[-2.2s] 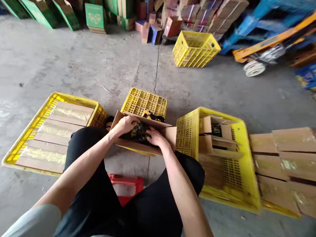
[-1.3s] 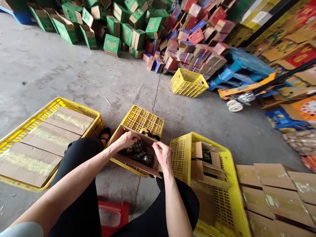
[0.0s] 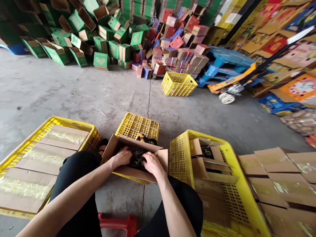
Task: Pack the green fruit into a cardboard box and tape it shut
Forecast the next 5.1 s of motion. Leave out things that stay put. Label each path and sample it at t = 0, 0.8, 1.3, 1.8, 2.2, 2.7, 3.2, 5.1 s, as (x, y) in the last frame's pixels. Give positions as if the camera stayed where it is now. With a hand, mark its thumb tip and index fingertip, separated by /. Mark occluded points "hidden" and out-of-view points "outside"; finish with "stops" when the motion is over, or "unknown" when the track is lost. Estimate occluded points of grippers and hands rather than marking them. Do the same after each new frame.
plastic-wrapped green fruit: (133, 158) (131, 158) (131, 157) (128, 151) (123, 157) (125, 165) stops
plastic-wrapped green fruit: (141, 163) (139, 162) (146, 157) (140, 165) (143, 167) (147, 169) (147, 169) (151, 165)
left hand: (128, 159)/(131, 161) (129, 163)/(129, 156) (129, 146)/(128, 150) (130, 142)/(129, 145) (131, 147)/(130, 148) (125, 154)/(129, 152) (126, 158)/(129, 157) unknown
right hand: (144, 161)/(142, 158) (147, 164)/(142, 161) (152, 154)/(150, 152) (140, 159)/(137, 159) (138, 168)/(136, 160) (149, 157)/(148, 158) (145, 150)/(147, 156) (151, 152)/(148, 153)

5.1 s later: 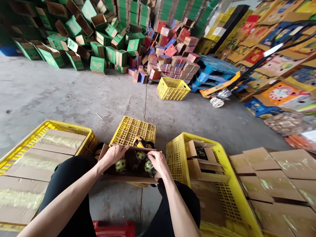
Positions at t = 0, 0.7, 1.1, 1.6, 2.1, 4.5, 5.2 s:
plastic-wrapped green fruit: (141, 156) (141, 162) (136, 167) (138, 163) (142, 161) (136, 163) hidden
right hand: (149, 155)/(146, 155) (149, 158)/(149, 160) (143, 155)/(138, 156) (147, 164)/(142, 162) (150, 158)/(147, 157) (144, 171)/(140, 172) (149, 152)/(154, 164)

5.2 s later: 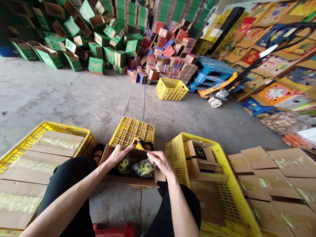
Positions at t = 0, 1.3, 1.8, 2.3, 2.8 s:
plastic-wrapped green fruit: (124, 165) (125, 168) (125, 162) (130, 158) (126, 164)
left hand: (134, 145)/(124, 155) (123, 161)/(123, 160) (123, 159)/(126, 157) (131, 164)/(128, 157) (125, 166)/(128, 162)
right hand: (148, 152)/(153, 164) (131, 174)/(133, 179) (135, 162)/(134, 167) (141, 161)/(136, 161) (143, 163)/(139, 164)

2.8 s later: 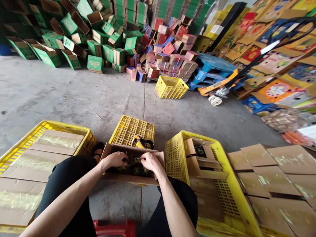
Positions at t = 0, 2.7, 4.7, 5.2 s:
left hand: (125, 164)/(128, 160) (117, 160)/(122, 160) (124, 166)/(132, 165) (126, 165)/(136, 158)

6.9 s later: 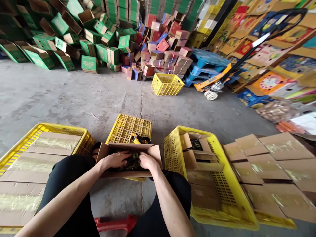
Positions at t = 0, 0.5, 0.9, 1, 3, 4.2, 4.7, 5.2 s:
open brown cardboard box: (129, 161) (128, 161) (130, 161) (130, 159) (132, 155) (132, 159) (131, 155) (130, 155)
left hand: (124, 162)/(132, 155) (107, 158)/(108, 145) (105, 157)/(97, 144) unknown
right hand: (135, 164)/(136, 159) (135, 163)/(133, 162) (161, 159)/(163, 149) (158, 160)/(159, 151) (121, 157)/(117, 149) (158, 155)/(154, 148) (153, 149)/(150, 139) (151, 149)/(149, 138)

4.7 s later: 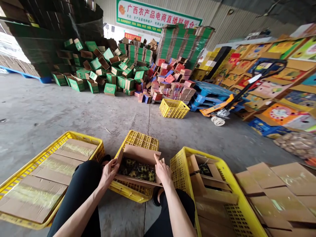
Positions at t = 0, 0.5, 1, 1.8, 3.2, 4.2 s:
left hand: (120, 163)/(119, 159) (120, 164)/(119, 162) (121, 165)/(120, 160) (120, 164)/(121, 165) (123, 168)/(125, 159) (123, 169)/(126, 161)
right hand: (158, 165)/(156, 155) (157, 165)/(155, 154) (162, 171)/(163, 164) (166, 168)/(161, 169) (162, 177)/(162, 168) (157, 179)/(155, 168)

